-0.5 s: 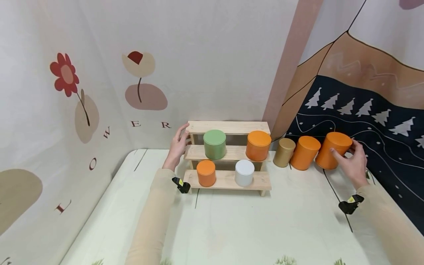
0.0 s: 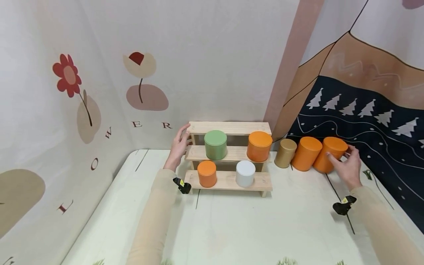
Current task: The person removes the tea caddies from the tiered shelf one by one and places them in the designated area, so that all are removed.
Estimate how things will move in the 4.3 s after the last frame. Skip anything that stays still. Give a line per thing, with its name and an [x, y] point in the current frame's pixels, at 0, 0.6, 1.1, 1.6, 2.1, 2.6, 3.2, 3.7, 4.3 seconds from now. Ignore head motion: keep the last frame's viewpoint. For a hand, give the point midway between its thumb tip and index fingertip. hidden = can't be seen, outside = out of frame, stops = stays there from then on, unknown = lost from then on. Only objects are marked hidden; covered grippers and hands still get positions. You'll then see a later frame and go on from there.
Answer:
left hand: [182, 127] [183, 127] [183, 127] [178, 132] [178, 138] [179, 144] [183, 150] stops
right hand: [334, 148] [331, 149] [338, 144] [326, 138] [309, 136] [294, 135] [277, 139] [267, 138] [258, 138]

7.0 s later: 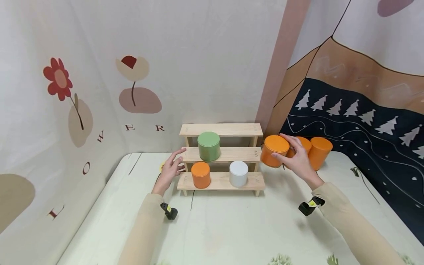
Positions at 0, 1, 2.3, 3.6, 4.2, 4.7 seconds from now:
medium orange tea caddy: [275, 151] [285, 158] [282, 167] stops
right hand: [272, 143] [283, 151] [279, 161] [279, 163] [279, 156] [273, 150]

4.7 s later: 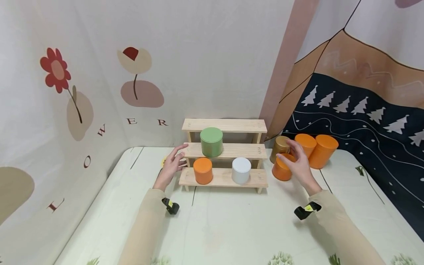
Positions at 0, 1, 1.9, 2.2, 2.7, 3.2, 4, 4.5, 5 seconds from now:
green tea caddy: [211, 142] [211, 142] [211, 142] [211, 142] [211, 142] [216, 142] [229, 141] [242, 141] [259, 141]
right hand: [277, 147] [244, 139] [219, 136] [212, 135] [208, 136] [212, 136] [227, 135] [240, 135] [258, 134]

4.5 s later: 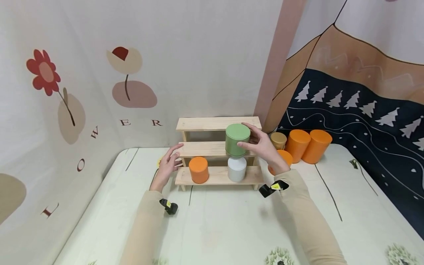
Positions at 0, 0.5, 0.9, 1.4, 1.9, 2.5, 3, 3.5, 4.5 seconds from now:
green tea caddy: [237, 139] [254, 138] [265, 140] [276, 142] [286, 146] [297, 148] [305, 150] [307, 155] [302, 165]
right hand: [235, 133] [252, 131] [263, 134] [276, 136] [286, 139] [298, 142] [307, 144] [309, 150] [303, 161]

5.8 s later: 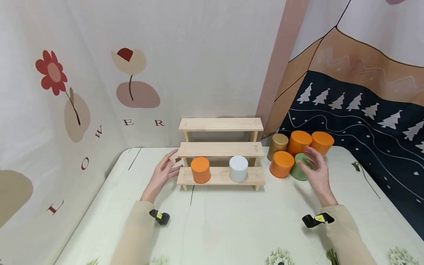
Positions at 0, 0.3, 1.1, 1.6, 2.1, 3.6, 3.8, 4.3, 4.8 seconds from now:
small white tea caddy: [239, 169] [239, 169] [239, 169] [239, 169] [238, 169] [251, 172] [256, 172] [269, 173] [281, 176]
left hand: [169, 155] [166, 158] [168, 168] [175, 172] [176, 175] stops
right hand: [297, 153] [290, 151] [259, 150] [243, 157] [236, 161] [245, 167] [250, 168] [264, 167] [276, 170]

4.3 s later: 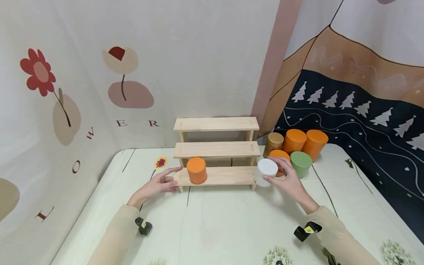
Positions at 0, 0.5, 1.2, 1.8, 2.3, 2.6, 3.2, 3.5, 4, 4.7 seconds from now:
small white tea caddy: [266, 172] [277, 175] [282, 179] stops
right hand: [261, 166] [273, 169] [279, 174] [278, 175] [279, 175] [278, 172] [261, 168] [252, 166] [245, 164] [218, 168]

